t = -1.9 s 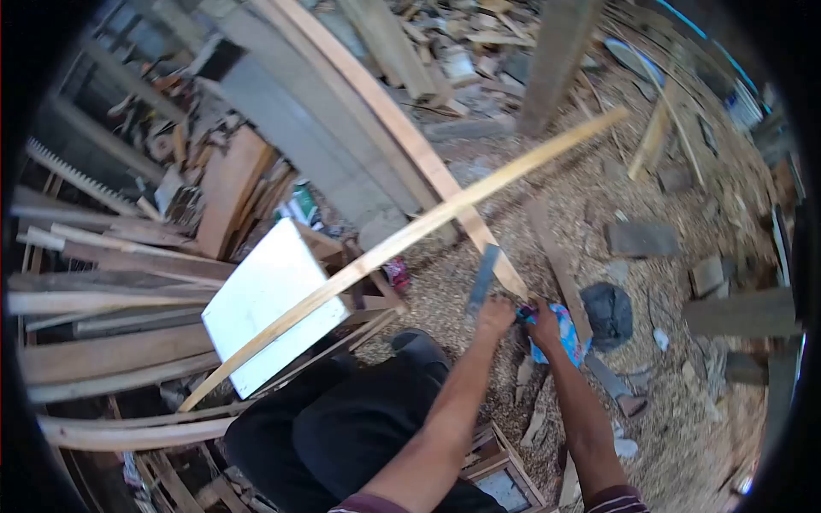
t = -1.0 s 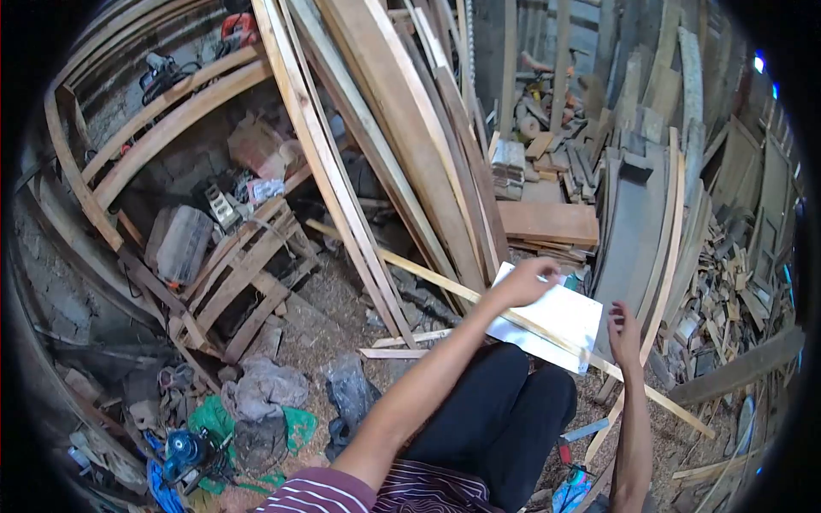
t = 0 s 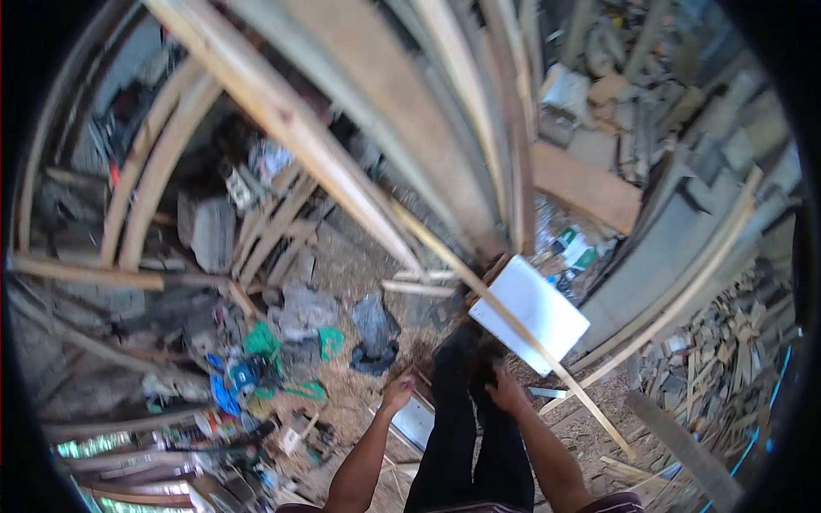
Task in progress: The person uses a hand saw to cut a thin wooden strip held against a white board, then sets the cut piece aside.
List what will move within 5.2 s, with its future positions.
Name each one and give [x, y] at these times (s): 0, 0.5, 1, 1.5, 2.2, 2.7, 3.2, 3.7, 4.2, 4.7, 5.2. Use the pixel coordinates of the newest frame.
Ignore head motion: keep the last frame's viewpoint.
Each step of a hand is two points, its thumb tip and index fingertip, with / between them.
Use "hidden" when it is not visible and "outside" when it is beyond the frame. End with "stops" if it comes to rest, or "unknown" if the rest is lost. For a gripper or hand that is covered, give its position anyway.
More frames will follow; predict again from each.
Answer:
hand saw with brown wooden handle: hidden hidden [488, 476] [488, 476] [483, 470] [501, 482] [578, 426] [586, 381] [581, 359] [580, 351] [573, 358]
long thin pale wooden strip: [516, 323] [516, 323] [516, 323] [516, 323] [516, 323] [516, 323] [516, 323] [501, 339] [526, 314] [532, 326] [532, 309]
left hand: [412, 381]/[416, 380] [445, 324]/[443, 323] [554, 366]/[550, 357] [525, 462]/[525, 457] [487, 455]/[493, 459] [515, 465]/[515, 457] [581, 406]/[586, 404] [550, 364]/[561, 357] [569, 340]/[576, 336] [577, 338]/[589, 323] [572, 338]/[589, 317]
right hand: [488, 385]/[497, 365] [560, 487]/[566, 486] [380, 481]/[378, 483] [458, 488]/[453, 490] [465, 476]/[469, 481] [470, 485]/[470, 490] [543, 460]/[538, 459] [560, 405]/[554, 405] [565, 383]/[552, 385] [559, 374]/[546, 380] [553, 377]/[542, 384]

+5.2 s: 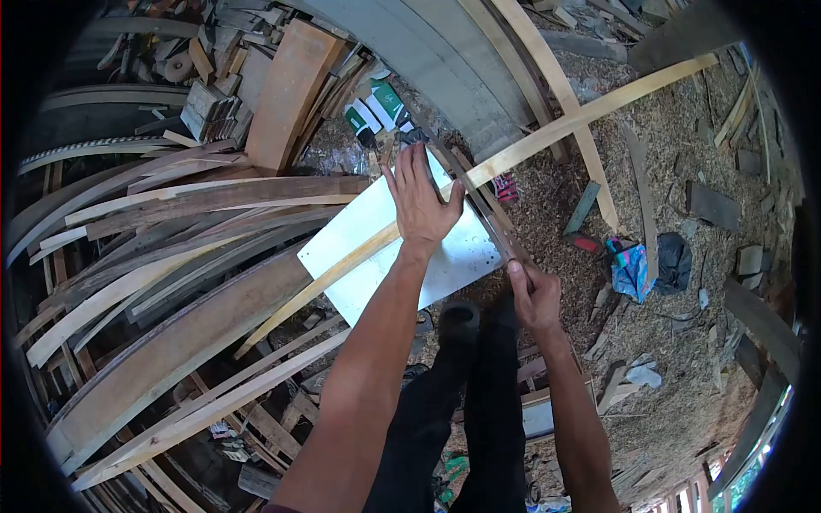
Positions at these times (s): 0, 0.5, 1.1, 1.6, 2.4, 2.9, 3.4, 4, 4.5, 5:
hand saw with brown wooden handle: [484, 209] [482, 206] [480, 206] [483, 211] [461, 180] [465, 184] [475, 198] [465, 182] [461, 173] [460, 175]
right hand: [512, 263]/[521, 285] [510, 265]/[516, 288] [510, 276]/[515, 292] [518, 286]/[523, 299] [497, 248]/[503, 266] [498, 250]/[503, 264] [505, 255]/[511, 275] [496, 252]/[503, 263] [493, 234]/[499, 251] [493, 241]/[496, 251]

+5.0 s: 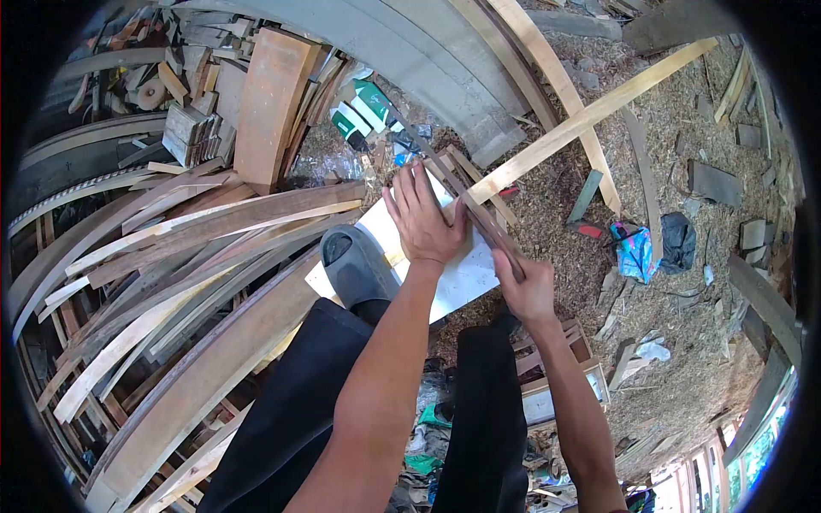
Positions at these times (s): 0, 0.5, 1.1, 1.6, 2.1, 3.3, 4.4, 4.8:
hand saw with brown wooden handle: [462, 195] [469, 204] [462, 194] [471, 207] [499, 244] [487, 227] [501, 248] [496, 240]
right hand: [500, 261]/[504, 268] [504, 264]/[511, 278] [497, 264]/[504, 274] [505, 272]/[511, 281] [533, 313]/[542, 326] [517, 294]/[522, 301] [534, 315]/[539, 325] [528, 306]/[532, 310]

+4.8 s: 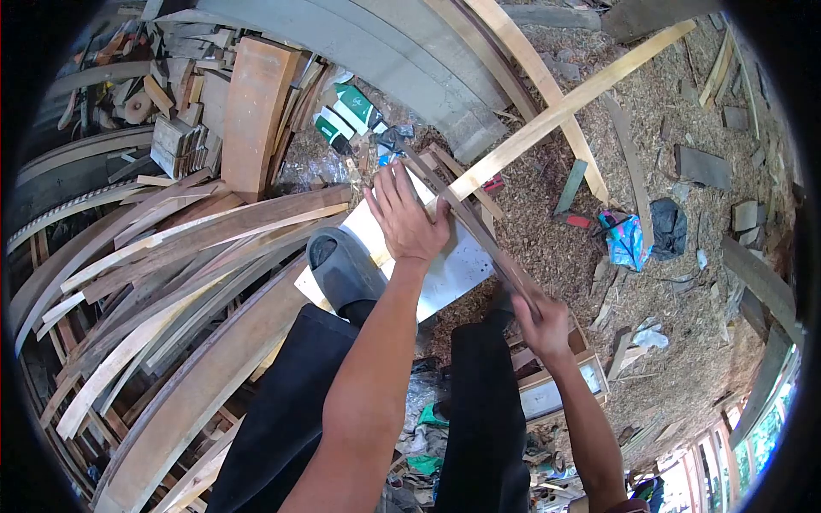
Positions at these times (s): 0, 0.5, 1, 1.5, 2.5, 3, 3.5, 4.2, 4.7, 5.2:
hand saw with brown wooden handle: [480, 233] [467, 217] [438, 186] [440, 187] [500, 266] [461, 212] [438, 181] [429, 172] [486, 253] [429, 171]
right hand: [515, 298]/[520, 302] [503, 276]/[509, 284] [475, 249]/[482, 259] [475, 243]/[481, 240] [528, 335]/[537, 352] [488, 266]/[498, 279] [467, 234]/[480, 231] [458, 217]/[470, 229] [514, 321]/[523, 321] [456, 234]/[474, 263]

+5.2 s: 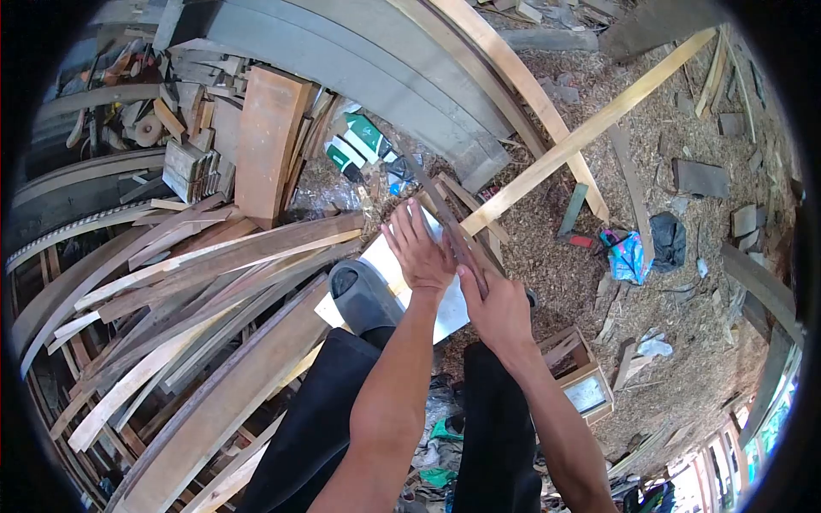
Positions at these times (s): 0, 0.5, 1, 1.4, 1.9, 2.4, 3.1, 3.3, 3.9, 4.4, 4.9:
hand saw with brown wooden handle: [443, 212] [478, 260] [493, 279] [445, 202] [486, 271] [504, 293] [463, 234] [504, 301] [470, 241] [475, 251] [462, 233]
left hand: [445, 228]/[408, 199] [423, 209]/[403, 199] stops
right hand: [468, 270]/[484, 293] [502, 327]/[512, 337] [519, 345]/[533, 368] [472, 256]/[485, 277] [514, 342]/[523, 357] [532, 365]/[540, 382] [485, 291]/[498, 307] [534, 376]/[538, 372] [488, 295]/[503, 314] [502, 311]/[509, 317] [482, 278]/[494, 293]

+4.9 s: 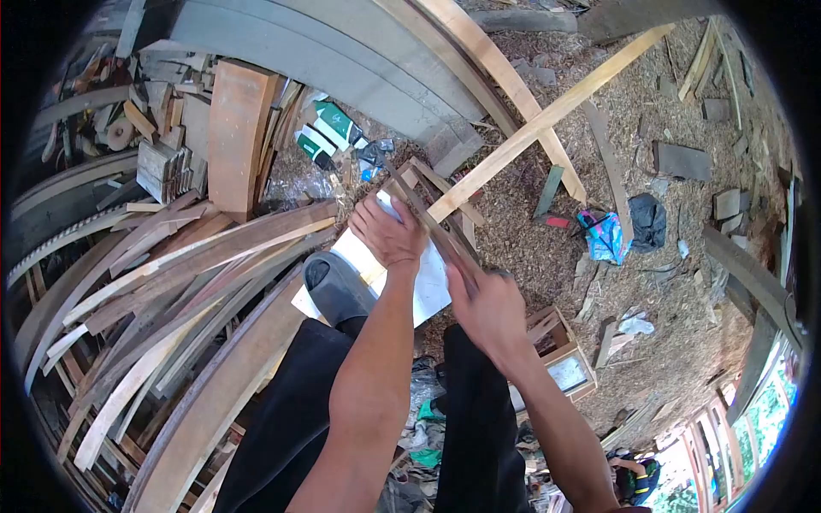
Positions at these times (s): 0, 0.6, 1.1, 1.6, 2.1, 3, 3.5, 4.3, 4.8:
hand saw with brown wooden handle: [430, 226] [474, 285] [414, 202] [474, 286] [472, 273] [437, 230] [446, 235] [503, 154] [594, 141]
long thin pale wooden strip: [432, 213] [431, 218] [433, 211] [424, 221] [423, 221] [421, 221] [375, 278] [364, 298] [391, 288]
left hand: [395, 198]/[377, 195] [395, 196]/[375, 191] [395, 197]/[376, 194] [395, 197]/[377, 193] [396, 198]/[378, 196] [394, 198]/[376, 196] [393, 198]/[375, 194] [416, 209]/[395, 196] [478, 240]/[464, 218]
right hand: [451, 271]/[465, 284] [497, 350]/[510, 365] [436, 250]/[448, 257] [498, 338]/[500, 327] [497, 326]/[511, 346] [459, 275]/[468, 278] [457, 271]/[474, 287] [485, 192]/[487, 187] [566, 163]/[567, 160]

